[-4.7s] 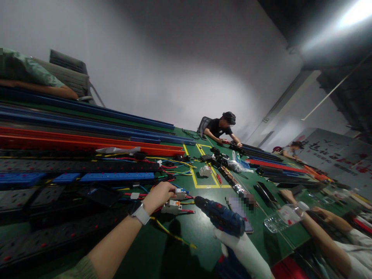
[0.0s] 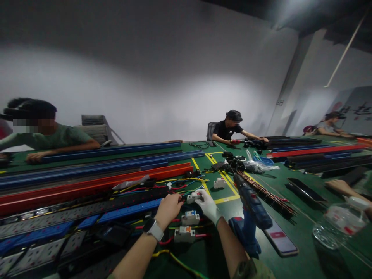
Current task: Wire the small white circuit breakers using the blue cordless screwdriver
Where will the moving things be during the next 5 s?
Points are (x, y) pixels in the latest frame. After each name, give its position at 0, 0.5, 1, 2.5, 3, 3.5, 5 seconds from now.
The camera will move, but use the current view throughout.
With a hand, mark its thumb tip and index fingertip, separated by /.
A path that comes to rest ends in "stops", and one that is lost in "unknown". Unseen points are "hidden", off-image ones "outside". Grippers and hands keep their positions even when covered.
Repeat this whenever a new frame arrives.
blue cordless screwdriver: (251, 205) (251, 205) (251, 205) (221, 214) (217, 212) stops

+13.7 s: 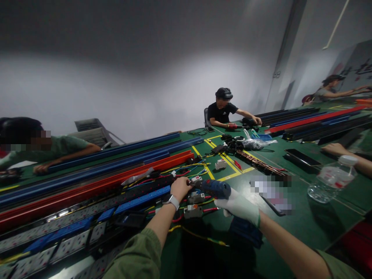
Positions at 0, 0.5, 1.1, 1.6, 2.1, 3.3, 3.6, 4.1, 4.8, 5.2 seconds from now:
blue cordless screwdriver: (217, 190) (217, 190) (217, 189) (243, 165) stops
right hand: (215, 202)/(210, 189) (216, 202)/(209, 189) (215, 202)/(210, 191) (233, 172)/(233, 172) (233, 166)/(234, 166) unknown

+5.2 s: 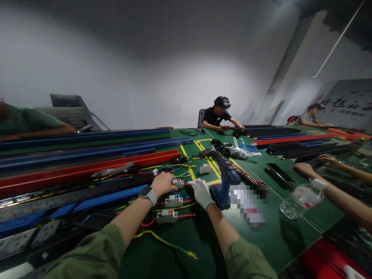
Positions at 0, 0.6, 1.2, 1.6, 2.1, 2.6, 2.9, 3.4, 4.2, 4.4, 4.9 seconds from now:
blue cordless screwdriver: (228, 172) (228, 172) (228, 172) (228, 172) (219, 180) (210, 189) (208, 192) stops
left hand: (177, 188)/(175, 181) (185, 187)/(185, 183) stops
right hand: (190, 188)/(191, 182) (190, 181)/(191, 176) (212, 199)/(211, 195) (217, 177)/(219, 171) unknown

